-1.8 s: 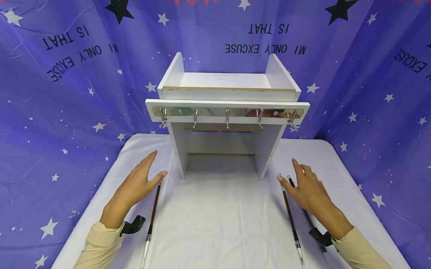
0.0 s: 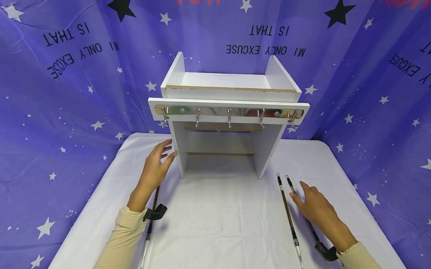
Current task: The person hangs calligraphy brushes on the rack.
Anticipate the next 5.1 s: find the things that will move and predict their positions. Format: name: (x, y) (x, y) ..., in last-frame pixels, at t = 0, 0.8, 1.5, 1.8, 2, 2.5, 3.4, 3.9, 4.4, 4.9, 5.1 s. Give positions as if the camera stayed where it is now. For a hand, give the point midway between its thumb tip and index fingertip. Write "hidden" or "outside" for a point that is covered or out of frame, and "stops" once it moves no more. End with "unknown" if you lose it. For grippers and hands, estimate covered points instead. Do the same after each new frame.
brown calligraphy brush with black ends: (304, 214) (304, 214) (304, 214) (304, 214) (304, 214) (305, 215) (305, 215) (307, 213) (315, 201) (318, 185) (319, 181)
right hand: (296, 188) (300, 199) (300, 202) (299, 203) (299, 204) (300, 207) (302, 207) (304, 205) (311, 191) (319, 176) (319, 172)

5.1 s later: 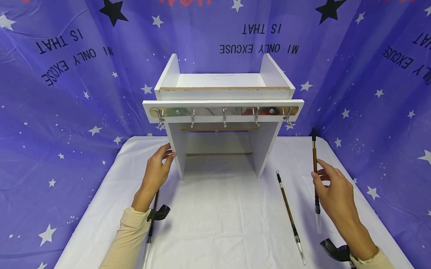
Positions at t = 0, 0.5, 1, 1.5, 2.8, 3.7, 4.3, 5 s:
brown calligraphy brush with black ends: (316, 177) (310, 169) (296, 166) (277, 169) (262, 170) (256, 165) (254, 162) (253, 159)
right hand: (316, 168) (311, 163) (297, 163) (277, 166) (261, 170) (255, 166) (252, 164) (251, 164)

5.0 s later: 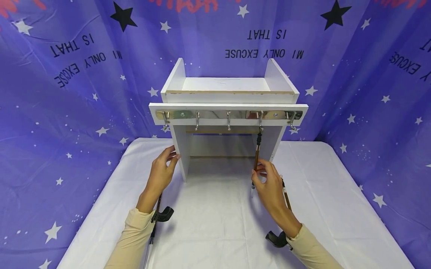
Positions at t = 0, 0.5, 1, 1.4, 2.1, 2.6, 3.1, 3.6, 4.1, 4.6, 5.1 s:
brown calligraphy brush with white label: (289, 208) (289, 208) (289, 208) (289, 208) (289, 208) (289, 208) (289, 208) (289, 208) (289, 208) (289, 208) (294, 220)
right hand: (254, 167) (253, 168) (253, 167) (264, 168) (287, 169) (290, 183) (289, 194) (290, 198) (289, 200) (289, 201) (289, 206)

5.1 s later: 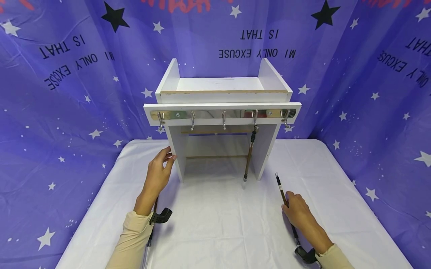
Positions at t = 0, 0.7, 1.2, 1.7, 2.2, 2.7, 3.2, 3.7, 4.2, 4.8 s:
brown calligraphy brush with white label: (290, 215) (290, 215) (290, 215) (292, 210) (300, 196) (305, 181) (301, 176) (287, 174) (261, 177) (241, 177)
right hand: (285, 203) (286, 202) (287, 201) (289, 196) (300, 181) (307, 169) (303, 169) (287, 171) (260, 173) (240, 174)

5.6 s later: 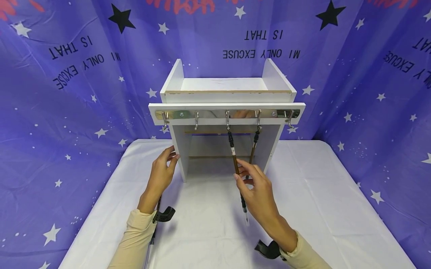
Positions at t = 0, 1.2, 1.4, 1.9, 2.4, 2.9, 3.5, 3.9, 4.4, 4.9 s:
brown calligraphy brush with white label: (238, 173) (232, 169) (230, 166) (228, 162) (225, 160) stops
right hand: (235, 170) (229, 166) (227, 165) (225, 162) (223, 161) (223, 160) (234, 162) (268, 156) (285, 144) (273, 149)

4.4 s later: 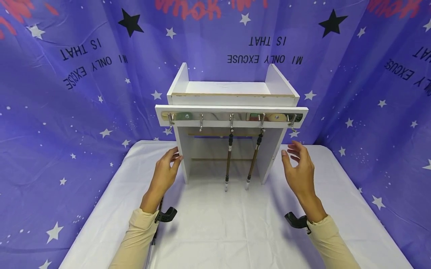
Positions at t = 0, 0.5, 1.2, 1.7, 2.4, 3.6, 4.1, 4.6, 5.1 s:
left hand: (180, 153) (180, 153) (179, 154) (165, 163) (161, 181) (161, 199) stops
right hand: (287, 147) (276, 152) stops

